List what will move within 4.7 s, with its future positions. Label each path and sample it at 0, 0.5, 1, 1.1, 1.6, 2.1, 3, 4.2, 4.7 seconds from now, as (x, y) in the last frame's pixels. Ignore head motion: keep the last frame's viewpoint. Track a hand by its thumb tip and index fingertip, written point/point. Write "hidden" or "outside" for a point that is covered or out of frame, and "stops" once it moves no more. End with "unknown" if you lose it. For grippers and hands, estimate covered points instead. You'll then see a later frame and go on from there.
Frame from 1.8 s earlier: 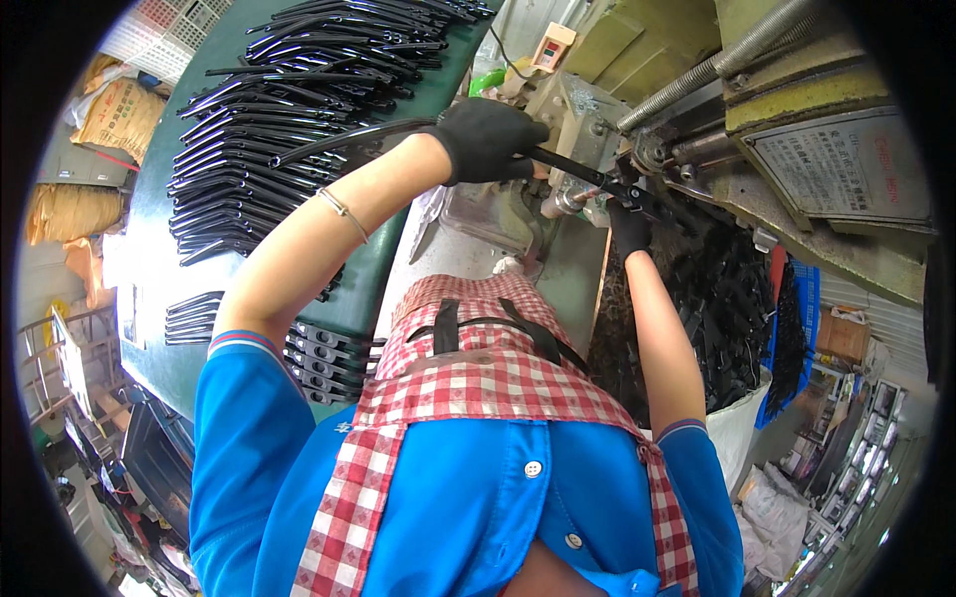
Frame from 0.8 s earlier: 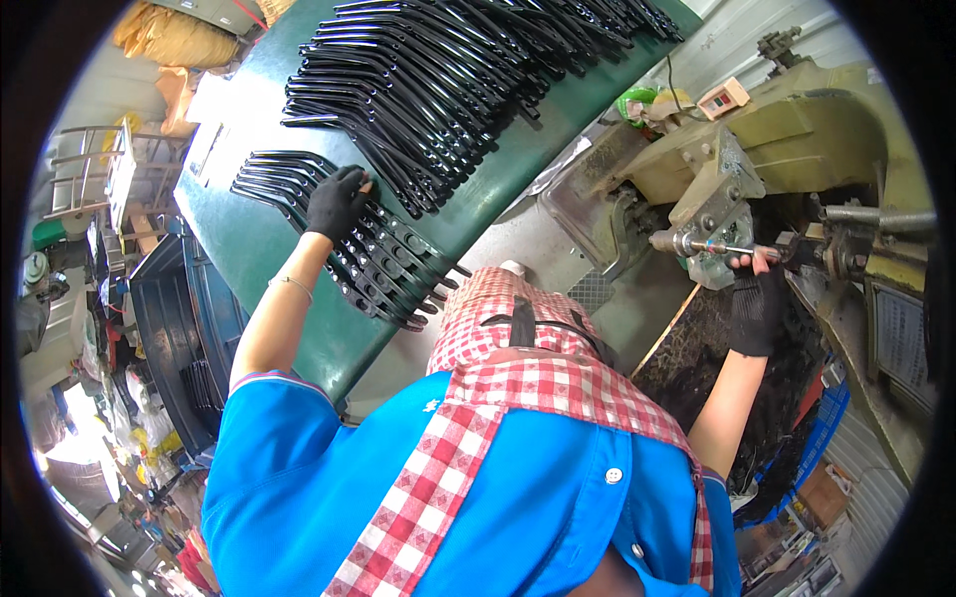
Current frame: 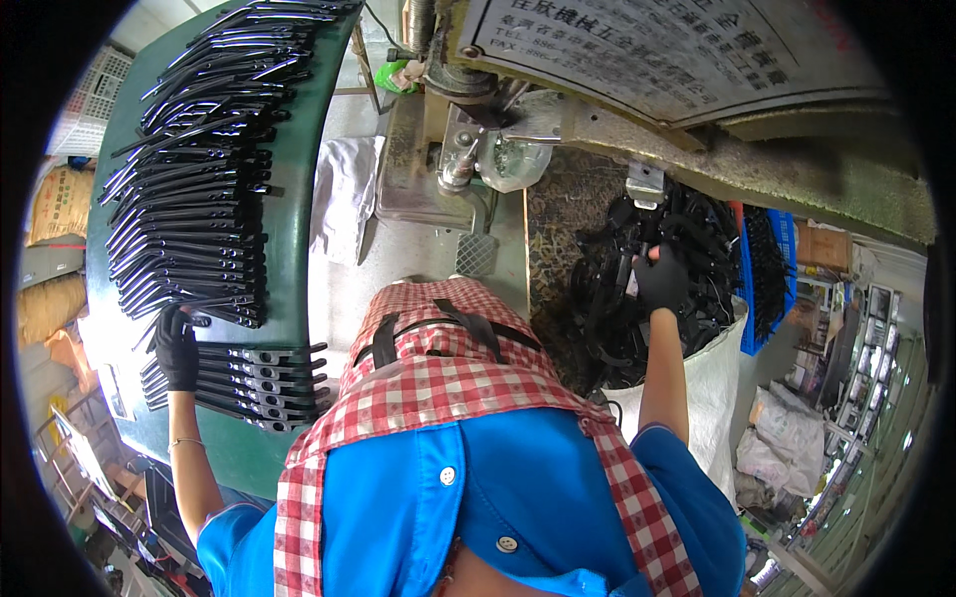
black bent wiper arm: (187, 316) (247, 245) (276, 226) (274, 223) (311, 212) (320, 147) (326, 111) (307, 143) (306, 147)
black wiper arm mounting head: (645, 257) (590, 229) (523, 213) (517, 208) (513, 188) (520, 143) (523, 137) (511, 165) (496, 131)
left hand: (184, 326)/(181, 308) (324, 223)/(328, 189) (397, 227)/(378, 205) (396, 222)/(378, 198) (411, 210)/(396, 193) (418, 153)/(404, 130) (424, 126)/(424, 111) (408, 147)/(401, 134) (433, 145)/(444, 130)
right hand: (632, 256)/(650, 254) (579, 241)/(593, 214) (506, 242)/(521, 207) (499, 239)/(517, 203) (505, 212)/(529, 177) (504, 168)/(526, 134) (504, 161)/(536, 143) (488, 254)/(487, 241) (502, 190)/(504, 189)

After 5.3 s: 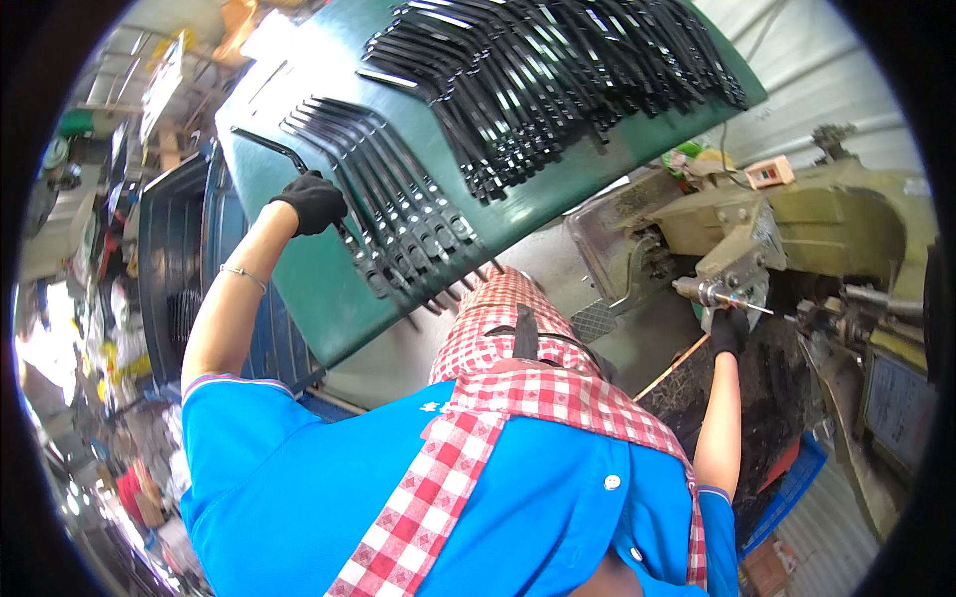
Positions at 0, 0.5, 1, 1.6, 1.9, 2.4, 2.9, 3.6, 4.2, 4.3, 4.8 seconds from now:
black bent wiper arm: (332, 221) (350, 238) (381, 227) (381, 227) (381, 227) hidden hidden hidden hidden hidden hidden
black bent wiper arm: hidden hidden hidden (476, 77) (503, 62) (630, 176) (667, 216) (676, 212) (707, 196) (708, 196) (713, 188)
black wiper arm mounting head: hidden hidden hidden hidden hidden (747, 386) (733, 363) (733, 353) (760, 327) (762, 329) (751, 328)
left hand: (331, 216)/(333, 216) (357, 220)/(342, 204) (459, 145)/(477, 128) (463, 78)/(490, 65) (505, 67)/(537, 56) (661, 229)/(677, 213) (696, 289)/(694, 265) (706, 289)/(707, 264) (737, 269)/(740, 248) (733, 267)/(735, 245) (727, 259)/(737, 247)
right hand: (722, 304)/(725, 305) (723, 300)/(727, 300) (730, 307)/(730, 309) (751, 310)/(753, 310) (728, 400)/(739, 410) (735, 383)/(762, 377) (722, 377)/(742, 367) (717, 369)/(737, 357) (747, 342)/(769, 329) (748, 340)/(767, 325) (738, 332)/(767, 329)

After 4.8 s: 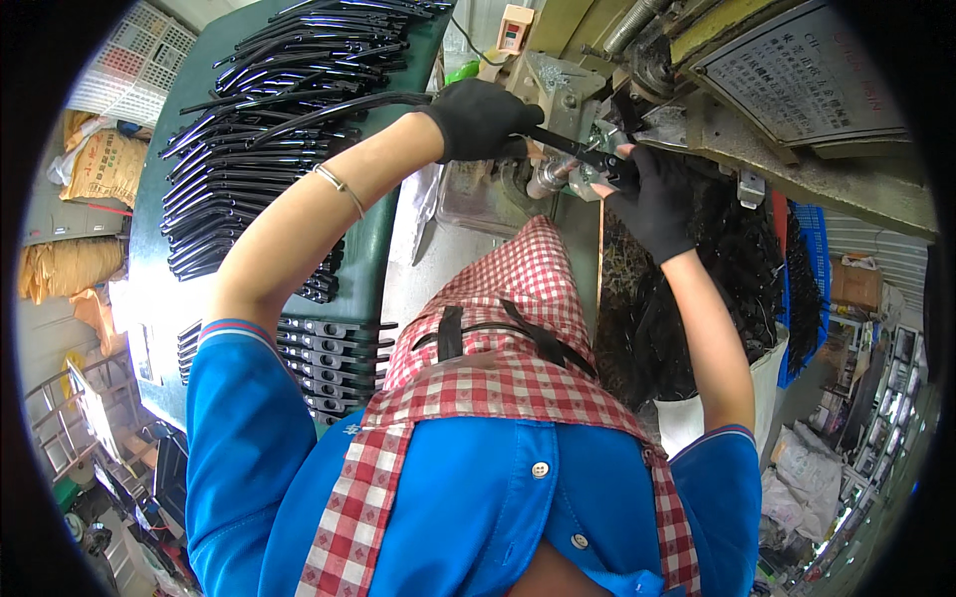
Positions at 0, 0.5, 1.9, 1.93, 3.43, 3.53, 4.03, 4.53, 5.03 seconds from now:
black bent wiper arm: (456, 107) (437, 116) hidden hidden hidden hidden hidden hidden hidden
black bent wiper arm: hidden hidden hidden hidden (450, 201) (450, 205) (456, 218) (419, 175) (428, 205)
black wiper arm mounting head: hidden hidden hidden hidden (630, 212) (628, 218) (617, 208) (593, 212) (600, 201)
left hand: (526, 143)/(526, 123) (504, 144)/(505, 125) (289, 293)/(293, 273) (284, 295)/(290, 276) (547, 220)/(527, 201) (547, 223)/(525, 204) (539, 222)/(522, 210) (512, 201)/(486, 185) (520, 210)/(489, 201)
right hand: (603, 181)/(624, 151) (581, 215)/(583, 206) (595, 140)/(591, 144) (593, 139)/(589, 140) (720, 202)/(714, 223) (709, 202)/(704, 222) (696, 188)/(686, 202) (610, 236)/(626, 213) (618, 231)/(635, 201)

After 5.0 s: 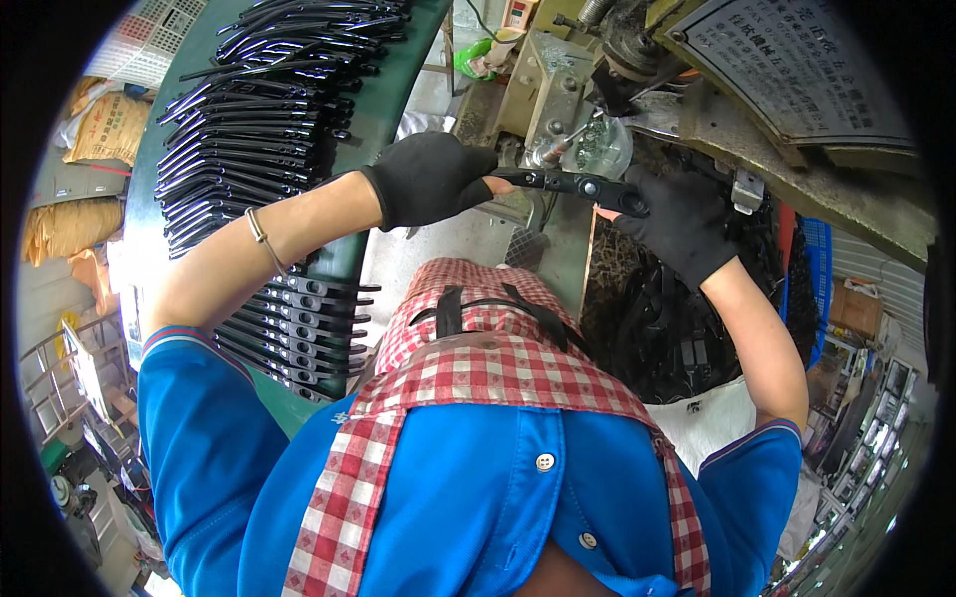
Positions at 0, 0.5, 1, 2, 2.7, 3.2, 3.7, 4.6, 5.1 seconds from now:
black bent wiper arm: (411, 179) (436, 137) (443, 104) (440, 85) (258, 254) (269, 357) (267, 361) hidden hidden
black wiper arm mounting head: (597, 190) (613, 156) (608, 160) (619, 165) (372, 253) (334, 383) (330, 385) hidden hidden
left hand: (501, 191)/(472, 179) (529, 152)/(501, 133) (533, 135)/(510, 118) (506, 129)/(518, 96) (277, 256)/(284, 244) (249, 345)/(249, 333) (245, 334)/(229, 326) (248, 256)/(253, 239) (243, 247)/(255, 231)
right hand: (608, 223)/(630, 193) (626, 183)/(639, 150) (606, 187)/(622, 171) (579, 207)/(581, 202) (594, 152)/(599, 149) (595, 144)/(598, 139) (621, 133)/(620, 134) (649, 194)/(648, 189) (711, 222)/(730, 218)

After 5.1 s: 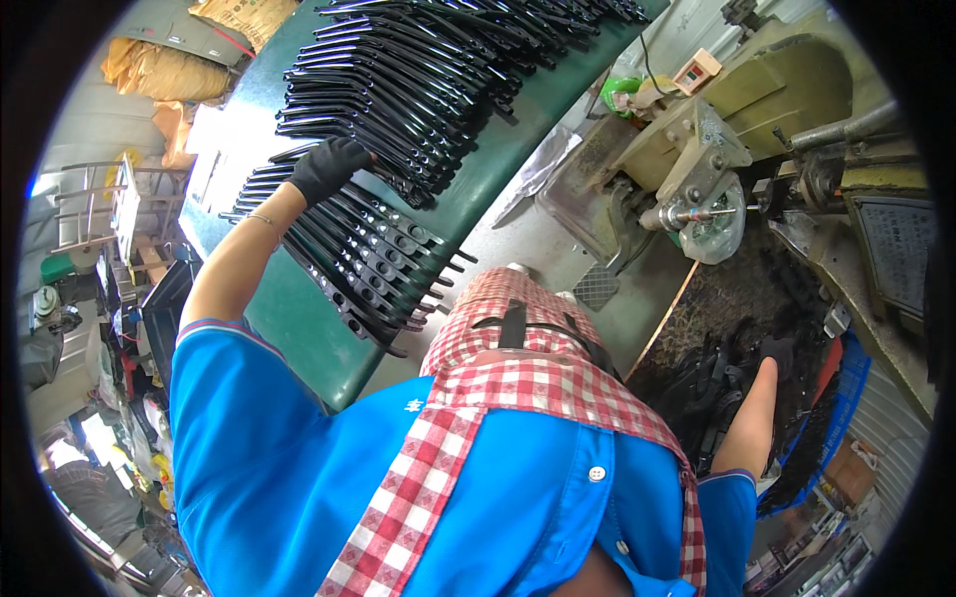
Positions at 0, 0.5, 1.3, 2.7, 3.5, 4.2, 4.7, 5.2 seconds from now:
black bent wiper arm: (347, 158) (533, 164) (567, 173) (612, 109) (559, 124) (320, 252) hidden hidden
black wiper arm mounting head: hidden (734, 299) (714, 280) (735, 247) (716, 210) (377, 305) hidden hidden
left hand: (355, 162)/(375, 154) (580, 194)/(588, 172) (628, 222)/(610, 197) (659, 168)/(657, 149) (613, 161)/(626, 151) (322, 238)/(324, 230) (356, 194)/(357, 182) (359, 187)/(369, 174)
right hand: (771, 333)/(787, 336) (723, 304)/(746, 284) (702, 300)/(727, 275) (716, 254)/(747, 239) (699, 207)/(702, 206) (704, 217)/(710, 217) (746, 213)/(745, 206) (733, 207)/(731, 204)

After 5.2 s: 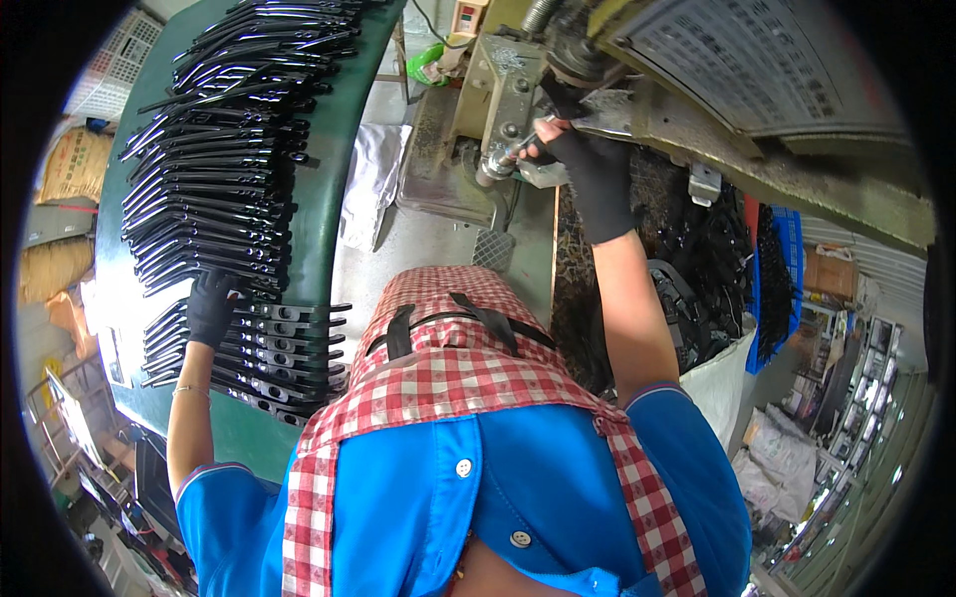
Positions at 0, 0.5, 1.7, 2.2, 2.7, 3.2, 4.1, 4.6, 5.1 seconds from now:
black bent wiper arm: hidden hidden (322, 200) (357, 196) (365, 181) (389, 127) (387, 101) (385, 105) (224, 281)
black wiper arm mounting head: hidden hidden (630, 220) (554, 216) (556, 188) (569, 142) (569, 157) (548, 150) (345, 277)
left hand: (230, 296)/(230, 280) (229, 298)/(228, 285) (387, 205)/(392, 179) (440, 216)/(425, 193) (449, 198)/(436, 179) (472, 141)/(462, 122) (453, 130)/(456, 111) (460, 135)/(484, 104) (250, 280)/(258, 273)
right hand: (544, 125)/(543, 122) (536, 121)/(537, 121) (618, 222)/(632, 206) (558, 235)/(564, 198) (557, 214)/(573, 177) (564, 165)/(583, 137) (532, 220)/(537, 214) (534, 155)/(548, 144) (568, 136)/(566, 138)

